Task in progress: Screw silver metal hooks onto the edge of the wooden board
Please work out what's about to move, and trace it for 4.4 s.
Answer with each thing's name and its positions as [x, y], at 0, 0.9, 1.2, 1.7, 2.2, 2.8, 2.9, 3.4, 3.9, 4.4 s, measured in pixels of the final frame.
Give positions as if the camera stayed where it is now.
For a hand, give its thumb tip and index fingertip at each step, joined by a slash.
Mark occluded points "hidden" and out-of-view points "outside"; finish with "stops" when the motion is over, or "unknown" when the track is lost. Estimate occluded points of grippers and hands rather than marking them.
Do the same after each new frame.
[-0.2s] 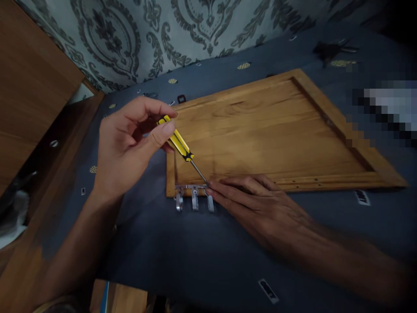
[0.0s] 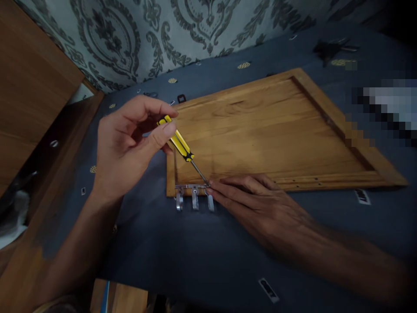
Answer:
yellow and black screwdriver: [186, 153] [197, 156] [197, 156] [197, 157] stops
left hand: [181, 125]/[181, 115] [217, 154]/[205, 108] [215, 154]/[211, 129] [211, 152]/[210, 131] [214, 153]/[205, 133] [215, 157]/[208, 135] [212, 158]/[206, 126] [210, 156]/[205, 139] [208, 155]/[207, 135] [204, 156]/[209, 134]

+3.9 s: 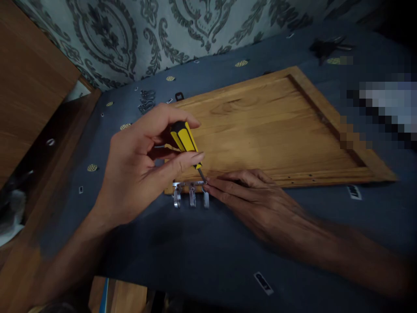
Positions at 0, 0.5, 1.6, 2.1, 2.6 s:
left hand: [204, 152]/[203, 132] [200, 152]/[205, 130] [205, 158]/[201, 130] [203, 163]/[203, 127] [211, 163]/[200, 130]

